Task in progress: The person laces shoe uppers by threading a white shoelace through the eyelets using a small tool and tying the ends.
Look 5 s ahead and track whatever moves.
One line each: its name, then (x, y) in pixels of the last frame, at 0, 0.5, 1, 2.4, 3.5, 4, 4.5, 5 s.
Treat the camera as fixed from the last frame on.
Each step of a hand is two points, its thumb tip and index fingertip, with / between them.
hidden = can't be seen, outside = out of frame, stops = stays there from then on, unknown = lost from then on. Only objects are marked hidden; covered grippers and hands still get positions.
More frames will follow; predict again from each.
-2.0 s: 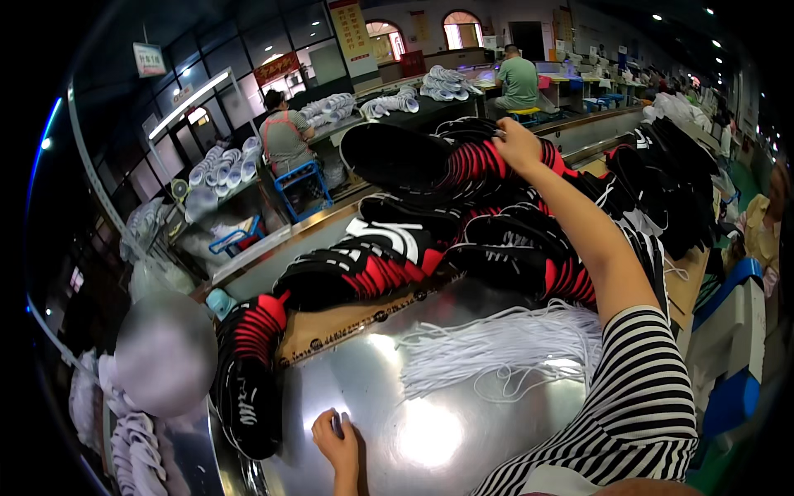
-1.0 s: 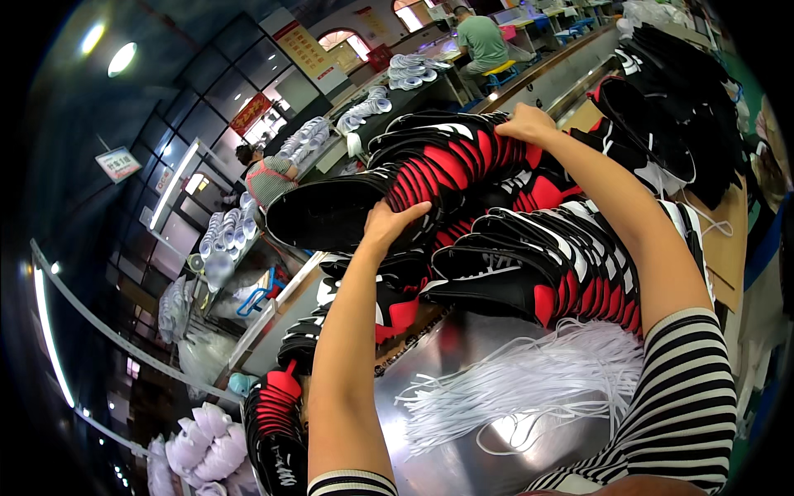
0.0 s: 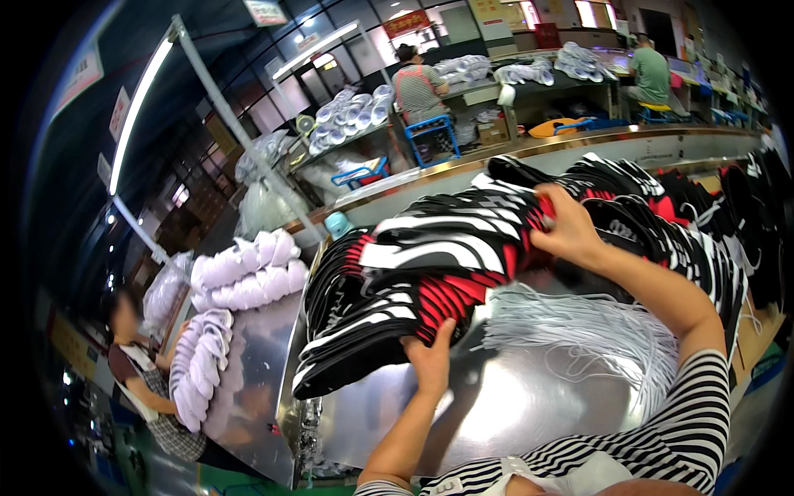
stack of black, red and white shoe uppers: (428, 273) (471, 275) (466, 287) (442, 298) (459, 273) stops
white shoelace: hidden hidden hidden hidden (516, 318) (494, 344) (507, 410) (509, 410)
left hand: (449, 318)/(424, 305) (496, 302)/(473, 289) (484, 304)/(467, 303) (479, 299)/(472, 295) (329, 445)/(312, 419) (191, 452)/(183, 436) (456, 414)/(444, 406) (463, 424)/(454, 415)
right hand: (535, 231)/(540, 193) (569, 257)/(574, 233) (501, 290)/(493, 281) (518, 212)/(510, 191) (522, 322)/(522, 318) (496, 337)/(498, 339) (506, 396)/(509, 393) (491, 369)/(489, 362)

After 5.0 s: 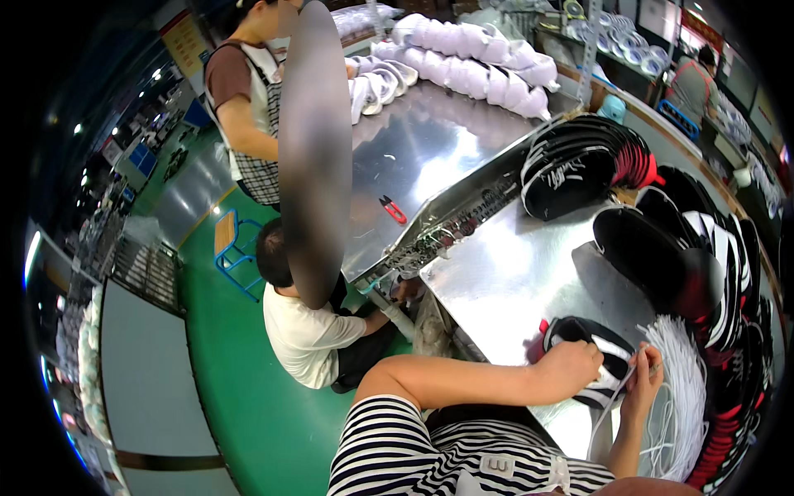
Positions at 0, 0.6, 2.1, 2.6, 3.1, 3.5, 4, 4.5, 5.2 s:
black and white shoe upper: (589, 357) (562, 333) (562, 316) (556, 329) (553, 299) (563, 307) (550, 307) (552, 228) (553, 335)
white shoelace: (614, 397) (608, 391) (608, 377) (615, 367) (597, 364) (592, 373) (586, 351) (565, 343) (613, 373)
small lacing hook tool: hidden (644, 367) (626, 355) hidden hidden hidden (601, 362) (616, 364) (637, 366)
left hand: (591, 376)/(591, 360) (619, 330)/(613, 357) (608, 337)/(610, 331) (588, 364)/(591, 352) (593, 327)/(596, 331) (590, 327)/(570, 337) (573, 356)/(578, 345) (559, 274)/(558, 260) (593, 374)/(597, 360)
right hand: (642, 353)/(643, 345) (633, 350)/(633, 343) (630, 359)/(633, 353) (631, 354)/(638, 340) (640, 362)/(650, 340) (623, 335)/(635, 319) (590, 358)/(591, 358) (565, 445)/(564, 442) (628, 361)/(629, 355)

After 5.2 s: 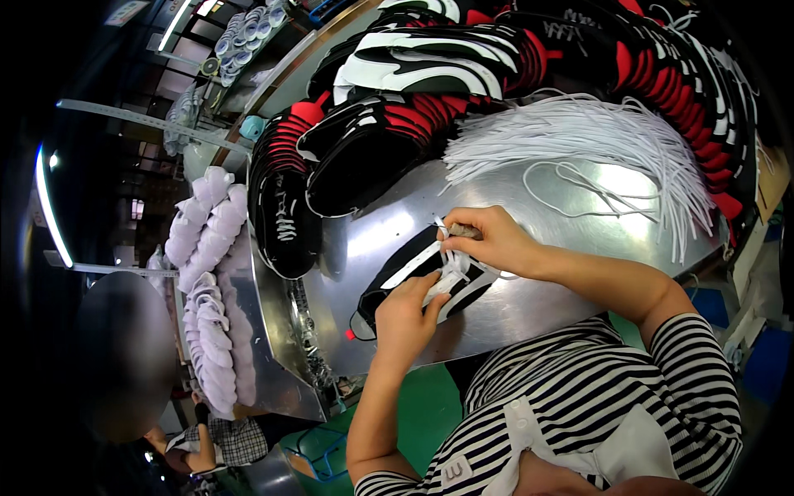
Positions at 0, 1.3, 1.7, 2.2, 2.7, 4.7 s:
white shoelace: (457, 263) (455, 247) (465, 281) (485, 308) (490, 304) (445, 277)
small lacing hook tool: (462, 231) (466, 269) (521, 186) (491, 217) (500, 220) (457, 244)
left hand: (444, 289)/(437, 274) (461, 286)/(459, 272) (447, 310)/(454, 293) (455, 290)/(466, 288) (451, 285)/(453, 283) (402, 281)/(403, 276)
right hand: (445, 247)/(443, 239) (469, 278)/(475, 268) (508, 220)/(510, 210) (472, 250)/(472, 210) (479, 244)/(485, 213) (455, 252)/(463, 244)

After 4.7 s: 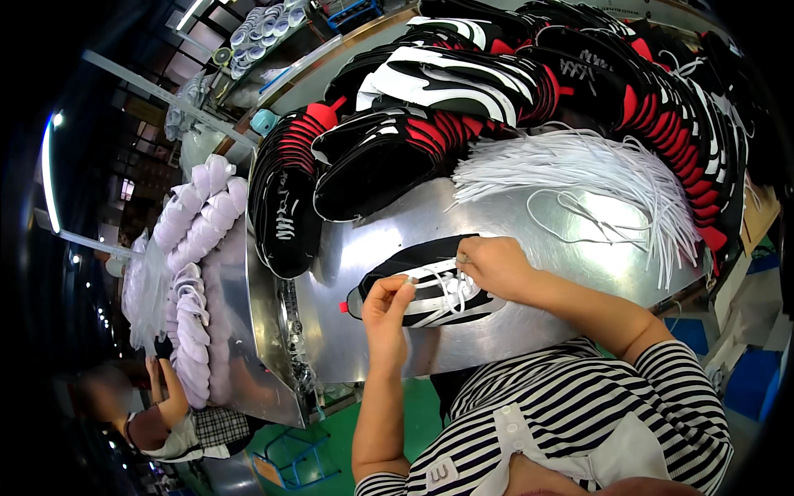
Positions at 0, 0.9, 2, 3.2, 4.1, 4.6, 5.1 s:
black and white shoe upper: (428, 283) (431, 284) (429, 295) (435, 299) (441, 294) (437, 291) (440, 287)
white shoelace: (449, 288) (398, 288) (469, 294) (468, 310) (474, 283) (471, 290) (462, 292)
small lacing hook tool: (462, 258) (472, 248) (473, 259) hidden (456, 239) (465, 240) (479, 309)
left hand: (408, 287)/(409, 283) (283, 322)/(285, 319) (412, 303)/(414, 305) (453, 296)/(455, 306) (356, 322)/(357, 303) (451, 317)/(445, 313) (452, 315)/(440, 311)
right hand: (460, 265)/(467, 259) (467, 259)/(470, 251) (457, 271)/(455, 268) (468, 295)/(470, 285) (454, 249)/(457, 237) (467, 253)/(463, 237) (482, 316)/(483, 300)

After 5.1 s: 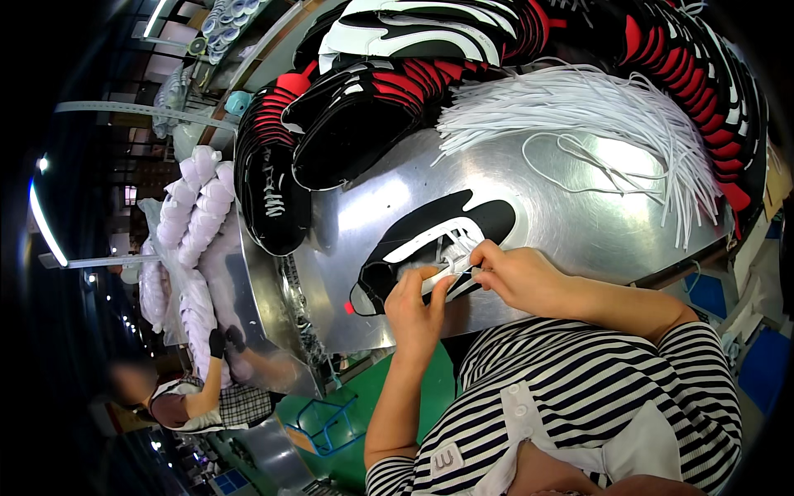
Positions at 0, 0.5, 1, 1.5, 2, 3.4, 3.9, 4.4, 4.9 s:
black and white shoe upper: (432, 250) (428, 258) (434, 257) (441, 268) (435, 265) (442, 249) (453, 238) (412, 230) (416, 258)
white shoelace: (457, 254) (460, 255) (459, 280) (466, 268) (461, 268) (462, 252) (484, 247) (428, 226) (439, 251)
small lacing hook tool: (476, 272) (498, 252) (455, 261) (453, 232) (463, 247) (501, 234) (505, 315) (478, 227) (478, 249)
left hand: (448, 279)/(434, 277) (455, 285)/(444, 283) (460, 291)/(452, 290) (446, 276)/(419, 256) (443, 267)/(420, 258) (433, 294)/(407, 276) (477, 255)/(462, 235) (430, 257)/(413, 249) (442, 266)/(434, 253)
right hand: (479, 279)/(480, 261) (486, 263)/(486, 246) (454, 279)/(446, 266) (440, 253)/(437, 245) (458, 254)/(461, 242) (490, 242)/(495, 227) (504, 325)/(499, 313) (461, 251)/(467, 241) (455, 266)/(466, 260)

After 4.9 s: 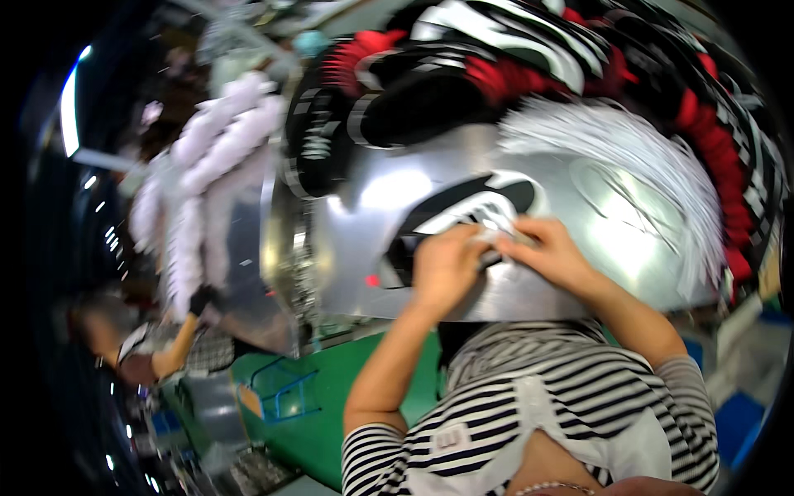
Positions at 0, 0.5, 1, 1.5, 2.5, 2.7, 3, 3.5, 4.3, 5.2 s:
black and white shoe upper: (462, 229) (466, 227) (467, 223) (464, 225) (473, 223) (475, 227) (482, 223) (479, 234) (476, 240) (465, 244)
white shoelace: (486, 229) (493, 220) (505, 227) (502, 226) (504, 228) (504, 231) (506, 235) (485, 250) (510, 233) (495, 253)
small lacing hook tool: (524, 238) (511, 204) (535, 253) (527, 237) (532, 230) (531, 228) hidden hidden (539, 197) (506, 232)
left hand: (484, 244)/(478, 231) (494, 244)/(480, 232) (496, 240)/(481, 235) (495, 241)/(479, 235) (498, 246)/(483, 244) (504, 257)/(492, 251) (495, 255)/(490, 249) (488, 268)/(489, 262) (494, 263)/(472, 226) (478, 246)/(459, 226)
right hand: (500, 247)/(507, 246) (493, 207)/(494, 200) (531, 258)/(532, 227) (523, 252)/(529, 222) (525, 252)/(531, 219) (521, 253)/(528, 219) (532, 258)/(533, 223) (505, 253)/(501, 239) (516, 210)/(511, 200) (503, 240)/(508, 232)

